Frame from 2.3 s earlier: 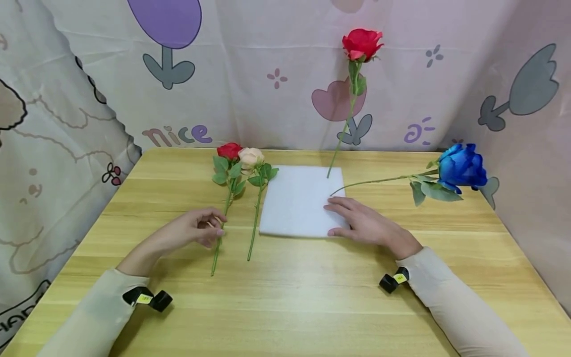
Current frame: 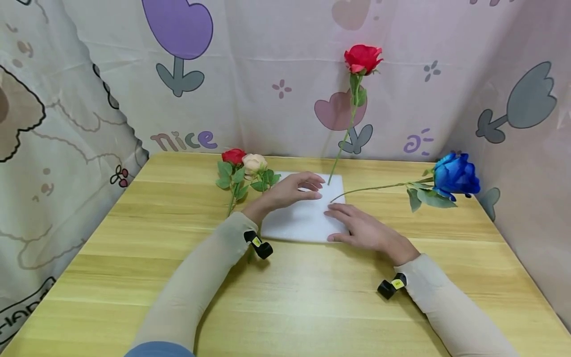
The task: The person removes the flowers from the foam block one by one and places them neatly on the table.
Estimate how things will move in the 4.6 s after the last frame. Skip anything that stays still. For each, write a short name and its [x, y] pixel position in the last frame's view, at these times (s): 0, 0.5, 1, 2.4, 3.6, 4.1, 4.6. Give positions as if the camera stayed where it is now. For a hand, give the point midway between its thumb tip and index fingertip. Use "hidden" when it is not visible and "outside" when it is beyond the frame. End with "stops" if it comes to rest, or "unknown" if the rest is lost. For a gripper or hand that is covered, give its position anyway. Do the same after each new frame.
blue artificial rose: [403, 183] [403, 183] [404, 184] [368, 141] [349, 121] [328, 114] [300, 114]
left hand: [318, 190] [328, 196] [336, 197] [332, 189] [319, 181] [305, 178] [281, 180]

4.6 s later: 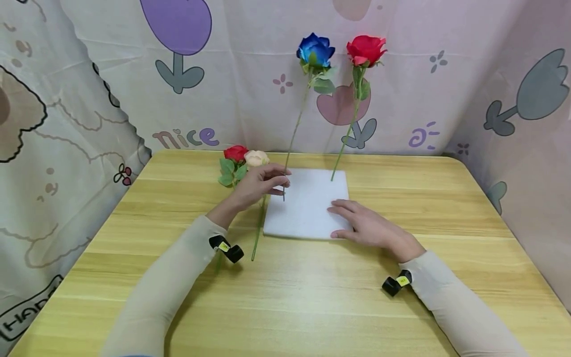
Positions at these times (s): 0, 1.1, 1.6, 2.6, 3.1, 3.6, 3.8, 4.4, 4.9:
blue artificial rose: [302, 110] [251, 123] [240, 147] [210, 183] [207, 194] [211, 201] stops
left hand: [283, 178] [238, 190] [220, 206] [193, 229] [189, 231] [191, 235] [192, 236] [194, 238] [186, 228]

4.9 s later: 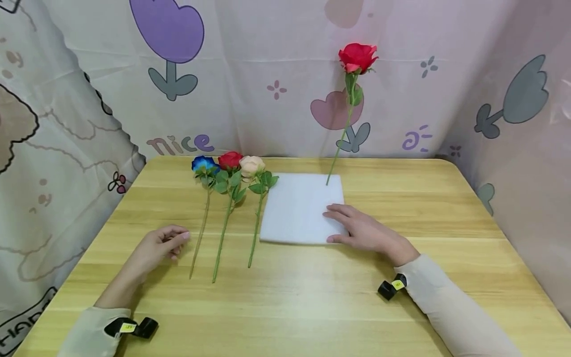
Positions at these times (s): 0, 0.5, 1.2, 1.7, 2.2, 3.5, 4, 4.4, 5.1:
left hand: [181, 236] [185, 220] [226, 190] [247, 173] [270, 168] [313, 166] [323, 166] [329, 168] [329, 168]

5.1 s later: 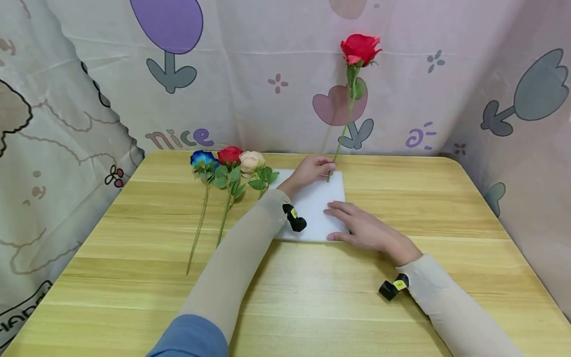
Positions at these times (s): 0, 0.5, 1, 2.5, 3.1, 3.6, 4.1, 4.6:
large red artificial rose: [351, 110] [351, 110] [355, 101] [348, 100] [330, 98] [304, 99] [281, 104] [261, 117]
left hand: [331, 165] [331, 165] [333, 159] [315, 161] [294, 162] [271, 166] [253, 171] [235, 177]

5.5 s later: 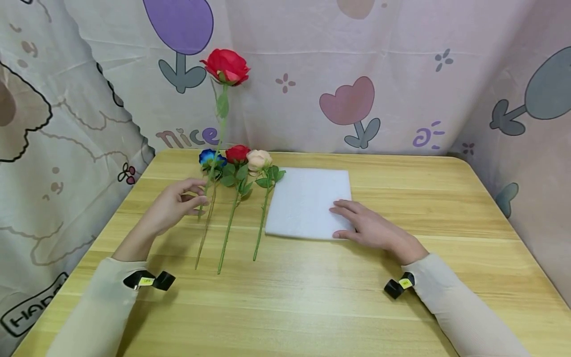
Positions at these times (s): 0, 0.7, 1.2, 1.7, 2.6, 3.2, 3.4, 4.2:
large red artificial rose: [221, 137] [203, 162] [190, 180] [179, 193] [181, 204] [184, 208] stops
left hand: [199, 191] [178, 212] [169, 223] [158, 232] [159, 235] [164, 239] stops

